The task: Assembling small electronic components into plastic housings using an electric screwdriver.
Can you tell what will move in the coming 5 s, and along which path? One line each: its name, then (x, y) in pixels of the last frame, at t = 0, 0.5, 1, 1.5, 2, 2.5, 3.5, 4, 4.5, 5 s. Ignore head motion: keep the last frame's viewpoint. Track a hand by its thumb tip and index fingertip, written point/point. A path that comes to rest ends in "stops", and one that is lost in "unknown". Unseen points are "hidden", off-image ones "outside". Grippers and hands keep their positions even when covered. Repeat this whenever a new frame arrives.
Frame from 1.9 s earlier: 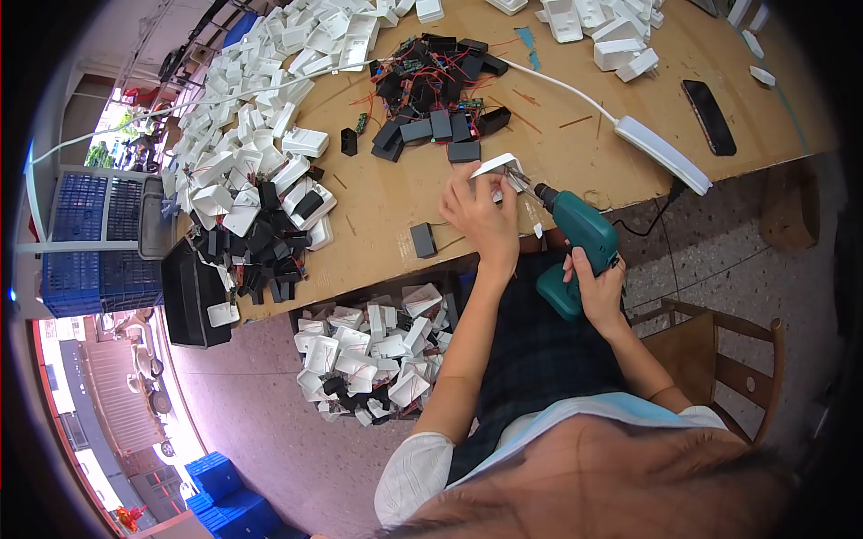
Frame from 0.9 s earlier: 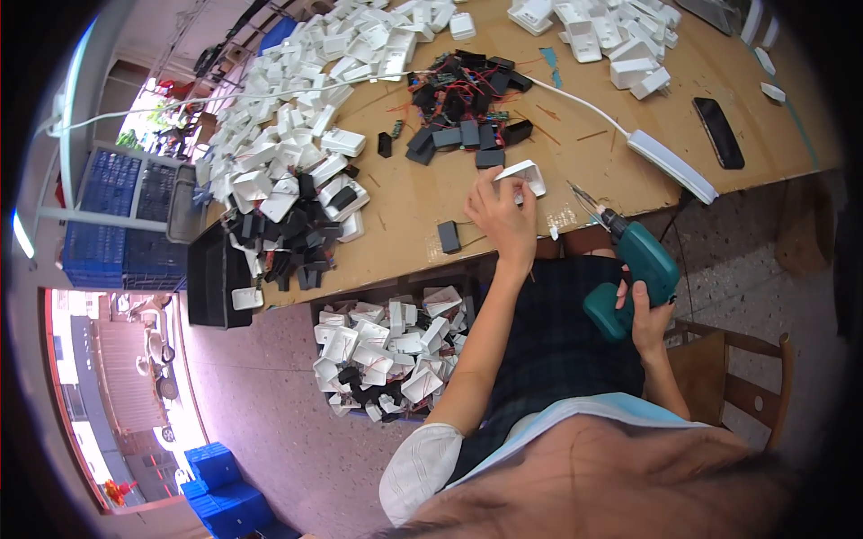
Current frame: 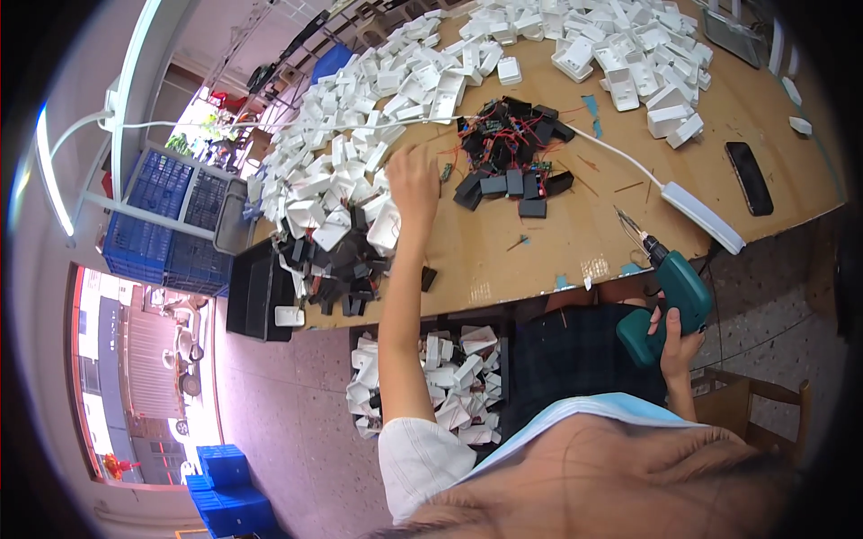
green soldering gun: (682, 288) (693, 286) (681, 291) (687, 290) (703, 298) (699, 300) (671, 298) (657, 297) (647, 286) (645, 284)
white plastic housing: (446, 96) (446, 96) (448, 99) (550, 207) (568, 230) (568, 230) (568, 230) (568, 229) (575, 228) (575, 228)
small black wired module: (432, 187) (432, 187) (432, 187) (432, 187) hidden hidden (468, 265) (516, 264) stops
left hand: (435, 160)/(424, 144) (425, 111)/(423, 109) (427, 109)/(422, 105) (521, 200)/(523, 192) (446, 165)/(436, 157) (462, 235)/(451, 232) (513, 244)/(506, 240) (577, 247)/(571, 247) (579, 238)/(573, 237) (580, 237)/(574, 234)
right hand: (671, 306)/(664, 293) (680, 302)/(674, 288) (668, 308)/(662, 295) (675, 308)/(666, 291) (690, 317)/(681, 298) (687, 319)/(678, 300) unknown

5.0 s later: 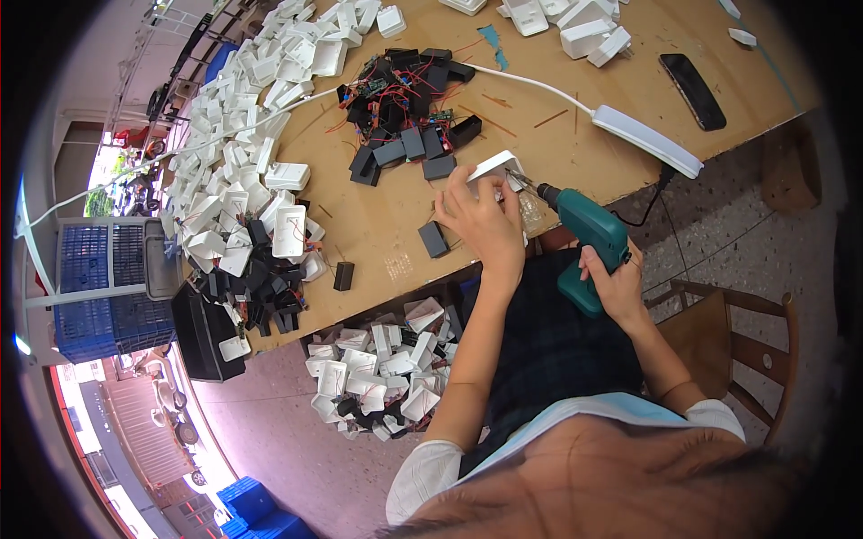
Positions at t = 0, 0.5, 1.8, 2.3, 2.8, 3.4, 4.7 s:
green soldering gun: (592, 225) (591, 224) (591, 222) (589, 223) (597, 223) (641, 239) (598, 228)
right hand: (585, 245)/(586, 237) (585, 242)/(582, 241) (583, 243)/(575, 246) (583, 243)/(575, 244) (590, 245)/(582, 247) (629, 262)/(618, 255) (591, 248)/(587, 244)

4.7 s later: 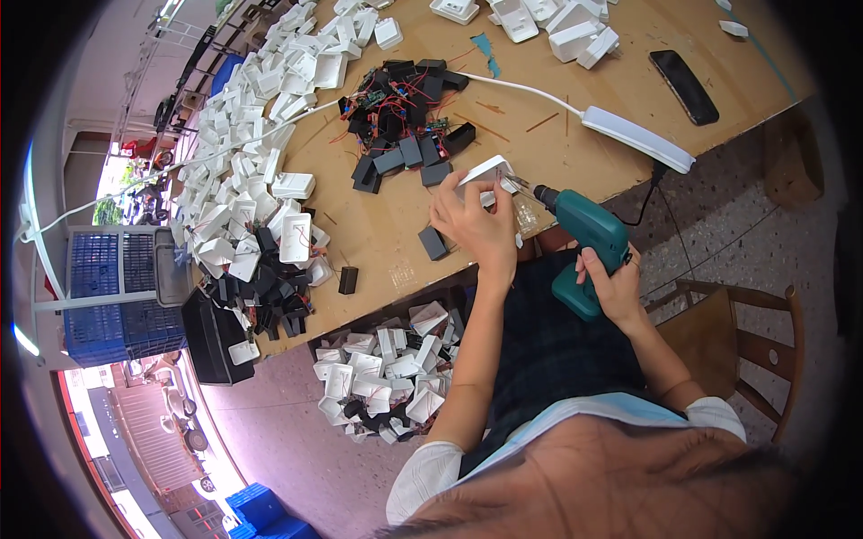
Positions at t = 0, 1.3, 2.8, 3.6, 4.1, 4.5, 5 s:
green soldering gun: (592, 226) (582, 218) (634, 238) (645, 227) (650, 217) (663, 211) (653, 211)
white plastic housing: (488, 179) (486, 179) (489, 179) (326, 194) (323, 225) stops
white plastic housing: (330, 70) (330, 70) (330, 70) (330, 70) (330, 70) (328, 72) (473, 153)
small black wired module: (433, 243) (433, 243) (433, 243) (385, 244) hidden hidden hidden
left hand: (498, 186)/(488, 189) (495, 187)/(489, 191) (496, 185)/(489, 187) (341, 208)/(306, 196) (302, 120)/(291, 104) (318, 76)/(316, 74) (446, 159)/(456, 137)
right hand: (585, 246)/(582, 242) (575, 237)/(572, 239) (624, 262)/(612, 248) (636, 252)/(621, 236) (641, 240)/(628, 221) (652, 233)/(641, 214) (641, 233)/(627, 212)

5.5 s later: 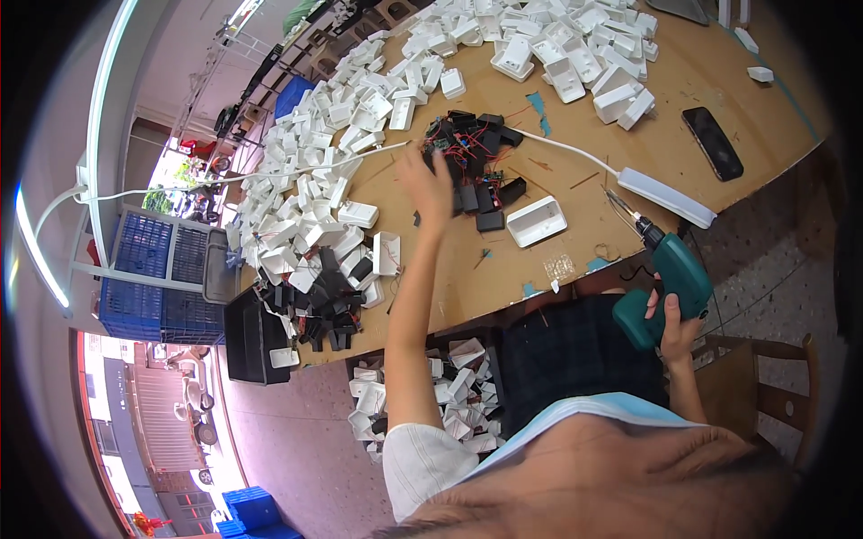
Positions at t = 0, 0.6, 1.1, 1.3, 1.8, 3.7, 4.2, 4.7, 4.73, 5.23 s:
green soldering gun: (681, 271) (672, 269) (671, 282) (672, 283) (651, 282) (618, 259) (617, 260) (632, 266) (635, 267) (650, 273)
small black wired module: hidden (411, 158) (416, 206) (408, 215) (447, 259) stops
small black wired module: hidden hidden (424, 225) (409, 237) (456, 286) stops
left hand: (441, 153)/(429, 142) (357, 151)/(360, 150) (362, 202)/(366, 203) (385, 222)/(389, 221) (541, 246)/(536, 242) (545, 232)/(534, 234) unknown
right hand: (667, 291)/(657, 271) (664, 293)/(655, 270) (660, 303)/(649, 284) (661, 306)/(649, 285) (643, 303)/(634, 289) (611, 276)/(610, 282) (609, 278)/(610, 283) (622, 285)/(616, 278) (624, 286)/(617, 279) (641, 294)/(631, 285)

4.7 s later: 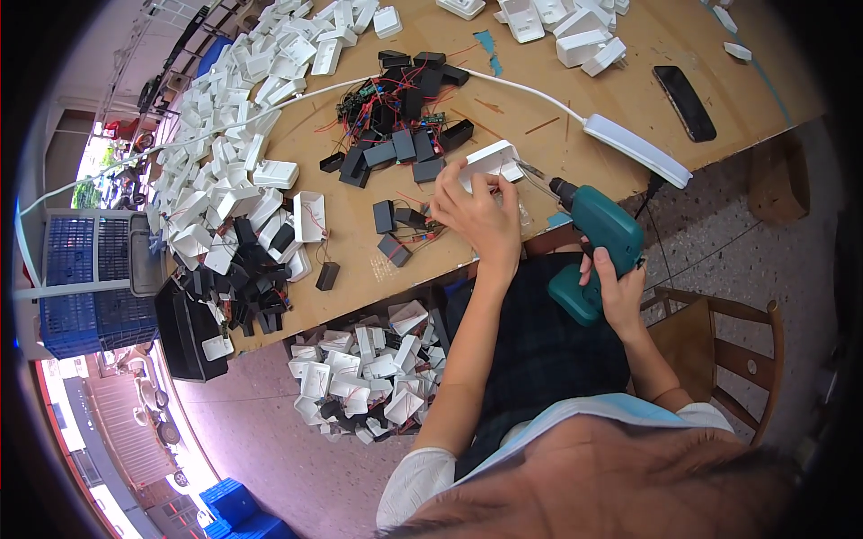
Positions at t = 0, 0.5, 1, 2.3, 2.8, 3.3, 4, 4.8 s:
green soldering gun: (607, 225) (626, 233) (630, 232) (633, 231) (631, 232) (631, 231) (630, 235) (590, 249)
white plastic housing: (491, 164) (491, 172) (491, 183) (491, 183) (491, 183) (491, 183) (512, 185) (498, 181)
left hand: (499, 180)/(487, 183) (497, 183)/(486, 179) (455, 204)/(439, 187) (355, 217)/(345, 222) (425, 187)/(410, 192) (416, 194)/(405, 201) (488, 195)/(480, 194) (500, 189)/(491, 189)
right hand: (596, 246)/(585, 237) (617, 256)/(602, 245) (621, 256)/(605, 245) (624, 254)/(607, 243) (622, 256)/(606, 247) (625, 255)/(607, 245) (623, 256)/(604, 244) (576, 271)/(578, 258)

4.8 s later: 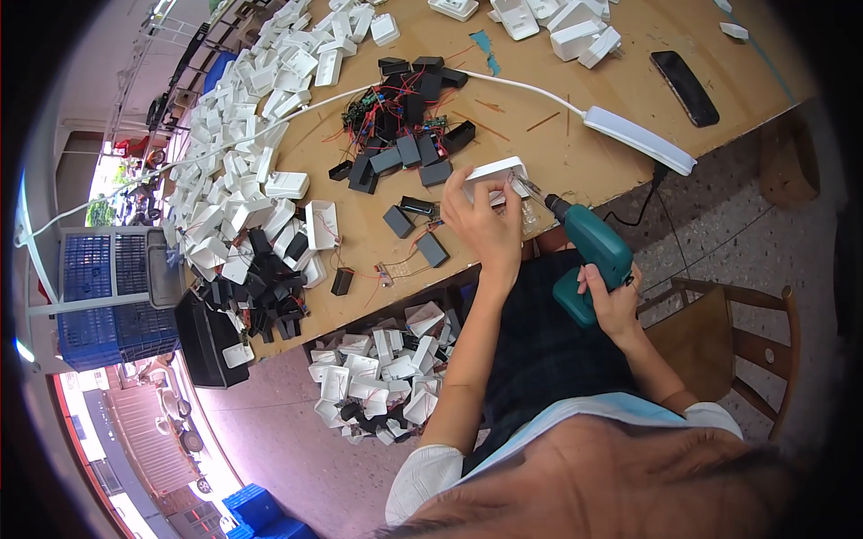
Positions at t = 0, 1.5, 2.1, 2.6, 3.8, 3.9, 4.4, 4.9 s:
green soldering gun: (597, 243) (587, 240) (578, 246) (612, 263) (659, 247) (656, 245) (656, 239) (677, 232)
white plastic housing: (498, 181) (501, 179) (501, 179) (503, 179) (331, 132) (323, 145) (257, 195) (321, 271)
small black wired module: (398, 221) (398, 221) (398, 221) (398, 221) (452, 184) (458, 184) (353, 214) hidden
left hand: (506, 188)/(496, 189) (508, 185)/(500, 186) (509, 185)/(501, 186) (510, 183)/(502, 184) (344, 129)/(318, 118) (359, 143)/(331, 132) (278, 178)/(252, 175) outside/(236, 506)
right hand: (584, 265)/(586, 253) (579, 259)/(583, 245) (565, 266)/(579, 249) (596, 281)/(602, 263) (645, 273)/(635, 245) (643, 273)/(632, 244) (644, 263)/(632, 239) (666, 259)/(652, 235)

